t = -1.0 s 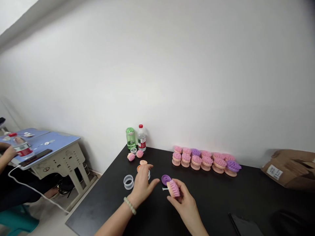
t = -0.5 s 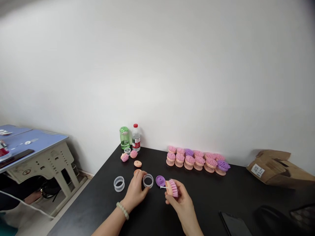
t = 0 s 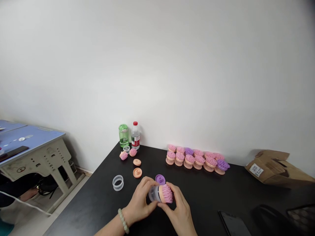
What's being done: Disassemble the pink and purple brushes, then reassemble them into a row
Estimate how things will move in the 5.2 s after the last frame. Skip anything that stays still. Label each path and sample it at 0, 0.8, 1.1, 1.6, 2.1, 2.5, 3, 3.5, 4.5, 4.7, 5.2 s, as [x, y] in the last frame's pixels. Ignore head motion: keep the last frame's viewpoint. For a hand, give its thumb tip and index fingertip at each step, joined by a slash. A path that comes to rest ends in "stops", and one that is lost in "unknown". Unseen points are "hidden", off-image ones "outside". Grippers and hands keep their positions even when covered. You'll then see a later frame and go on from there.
pink brush head: [165, 193] [164, 196] [164, 197] [163, 199] [165, 197] [166, 195] [166, 194] [165, 195] [165, 196] [163, 198] [160, 200]
clear plastic brush body: [155, 193] [153, 195] [153, 196] [152, 196] [154, 197] [156, 194] [155, 194] [154, 195] [154, 196] [153, 197] [146, 187]
left hand: [158, 201]/[161, 187] [160, 205]/[158, 191] [159, 208]/[157, 192] [158, 204]/[159, 195] [162, 208]/[160, 193] [154, 189]/[158, 189] [155, 191]/[157, 186] [162, 204]/[159, 188] [159, 205]/[159, 188] [155, 204]/[160, 189] [151, 204]/[164, 189]
right hand: [163, 200]/[166, 184] [163, 201]/[164, 184] [163, 203]/[162, 186] [163, 206]/[161, 189] [162, 200]/[163, 187] [162, 197]/[164, 185] [162, 198]/[166, 183] [162, 199]/[166, 184] [163, 200]/[166, 184] [162, 202]/[164, 184] [161, 206]/[160, 185]

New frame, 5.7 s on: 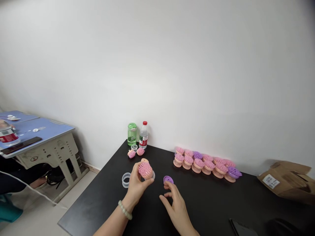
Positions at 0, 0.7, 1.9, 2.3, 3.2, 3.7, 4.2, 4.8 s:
pink brush head: [145, 170] [136, 168] [157, 186] [157, 186] [160, 190] [157, 188] [158, 189] [164, 164]
clear plastic brush body: [152, 176] [147, 169] [165, 192] [163, 192] [166, 193] [164, 190] [165, 191] hidden
peach round lid: [149, 175] [151, 179] [171, 195] [169, 195] [172, 196] [170, 191] [170, 193] [166, 170]
left hand: [153, 178]/[146, 165] [145, 169]/[142, 163] [167, 194]/[160, 188] [167, 193]/[159, 188] [170, 205]/[162, 187] [169, 202]/[160, 184] [167, 200]/[161, 185] [164, 169]/[165, 160]
right hand: [163, 194]/[164, 183] [152, 183]/[149, 173] [166, 201]/[170, 187] [167, 201]/[168, 186] [176, 189]/[168, 186] [168, 196]/[168, 184] [169, 192]/[165, 186] [166, 202]/[164, 189]

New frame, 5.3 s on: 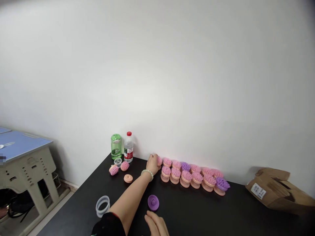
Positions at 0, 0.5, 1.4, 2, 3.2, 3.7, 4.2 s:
peach round lid: [155, 177] [158, 168] stops
peach round lid: [128, 178] [138, 189] [161, 214] [159, 214] [159, 223] [150, 232] [154, 227]
pink brush head: [125, 166] [125, 166] [125, 166] hidden [107, 200] [132, 225] [142, 221]
clear plastic brush body: [103, 206] [103, 206] [103, 206] [103, 206] [113, 202] [138, 231] [142, 235]
left hand: [159, 167]/[158, 158] [137, 183]/[137, 178] [133, 186]/[133, 177] [135, 175]/[134, 169] [108, 210]/[112, 193] outside/[136, 219] outside/[150, 210]

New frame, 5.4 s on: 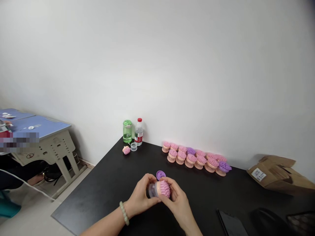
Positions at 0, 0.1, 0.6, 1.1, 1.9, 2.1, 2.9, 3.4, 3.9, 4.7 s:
peach round lid: hidden hidden hidden hidden hidden hidden [179, 191] [171, 188] [159, 187] [159, 188]
pink brush head: [162, 189] [163, 189] [163, 190] [164, 188] [165, 187] [165, 187] [157, 185] [143, 177] [147, 183] [147, 183]
clear plastic brush body: [153, 190] [153, 189] [153, 189] [155, 188] [156, 189] [156, 188] [151, 190] [151, 180] [155, 186] [155, 187]
left hand: [160, 199]/[156, 183] [161, 200]/[156, 184] [160, 198]/[157, 186] [158, 190]/[156, 183] [155, 183]/[155, 182] [159, 196]/[156, 183] [160, 197]/[158, 181] [152, 185]/[147, 176] [155, 195]/[151, 182] [156, 201]/[151, 181]

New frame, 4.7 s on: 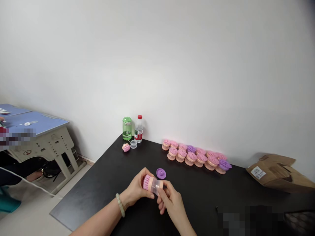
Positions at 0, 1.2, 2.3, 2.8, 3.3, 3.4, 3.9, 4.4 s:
peach round lid: [161, 187] [161, 156] [164, 154] stops
pink brush head: [148, 183] [160, 151] [165, 148] stops
pink brush head: [126, 147] [126, 147] [126, 147] [126, 147] [141, 157] [149, 163] [163, 181] [172, 181]
clear plastic brush body: [133, 144] [133, 144] [141, 151] [147, 178] stops
left hand: [157, 200]/[152, 179] [160, 157]/[160, 149] [142, 154]/[143, 148] [139, 155]/[140, 151] [145, 155]/[143, 153] [150, 159]/[149, 157] [159, 174]/[159, 171] [150, 190]/[150, 173]
right hand: [159, 186]/[157, 186] [156, 191]/[154, 182] [155, 195]/[150, 188] [157, 192]/[153, 186] [160, 189]/[158, 179] [162, 188]/[164, 174] [162, 185]/[164, 174] [169, 181]/[171, 174]

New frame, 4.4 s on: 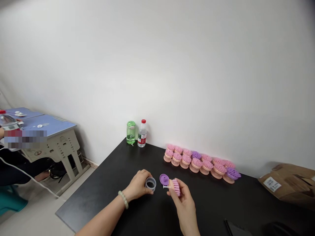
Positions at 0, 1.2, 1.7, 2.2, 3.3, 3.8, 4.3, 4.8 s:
pink brush head: [174, 187] [169, 197] [167, 198] [163, 200] [170, 190] [170, 189] [170, 188] [166, 192]
clear plastic brush body: [151, 184] [155, 191] [155, 192] [153, 194] [160, 186] [161, 187] [160, 186] [156, 190]
left hand: [152, 196]/[152, 178] [160, 202]/[163, 186] [161, 204]/[162, 188] [161, 186]/[160, 194] [156, 183]/[161, 179] [161, 198]/[162, 175] [162, 196]/[162, 182] [166, 206]/[164, 185]
right hand: [171, 187]/[174, 180] [163, 204]/[168, 187] [160, 206]/[166, 189] [162, 201]/[160, 194] [166, 193]/[169, 180] [168, 190]/[169, 180] [166, 192]/[170, 180] [164, 196]/[167, 181]

